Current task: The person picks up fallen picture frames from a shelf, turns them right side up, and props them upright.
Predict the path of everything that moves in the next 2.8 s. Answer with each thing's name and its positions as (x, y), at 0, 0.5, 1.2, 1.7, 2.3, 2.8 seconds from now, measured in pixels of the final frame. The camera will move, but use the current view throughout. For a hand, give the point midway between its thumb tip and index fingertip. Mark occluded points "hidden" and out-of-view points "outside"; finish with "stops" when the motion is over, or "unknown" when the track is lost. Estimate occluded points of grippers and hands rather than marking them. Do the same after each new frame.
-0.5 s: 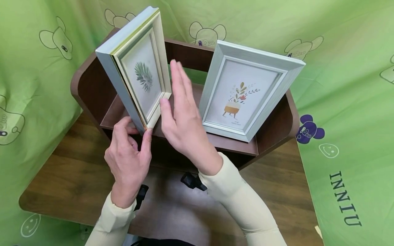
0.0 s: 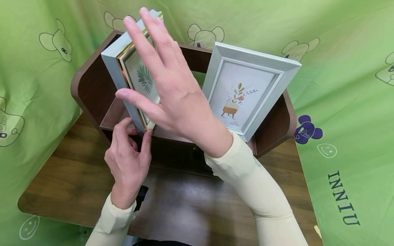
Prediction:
cream and blue picture frame with palm leaf print: (140, 74) (140, 75) (142, 76) (141, 76) (137, 76) (130, 75)
left hand: (151, 125) (151, 125) (143, 120) (137, 116) (128, 109) (123, 108)
right hand: (133, 59) (126, 66) (130, 67) (130, 67) (125, 65) (113, 65)

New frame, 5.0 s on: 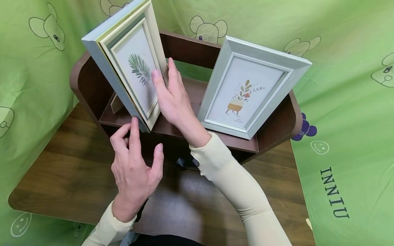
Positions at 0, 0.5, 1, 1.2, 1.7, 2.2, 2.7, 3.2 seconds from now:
cream and blue picture frame with palm leaf print: (135, 68) (137, 68) (142, 69) (144, 70) (149, 69) (152, 69) stops
left hand: (157, 132) (153, 131) (139, 126) (133, 122) (128, 113) (126, 108) stops
right hand: (173, 63) (176, 69) (182, 79) (183, 87) (182, 105) (176, 116) (174, 121) (173, 122)

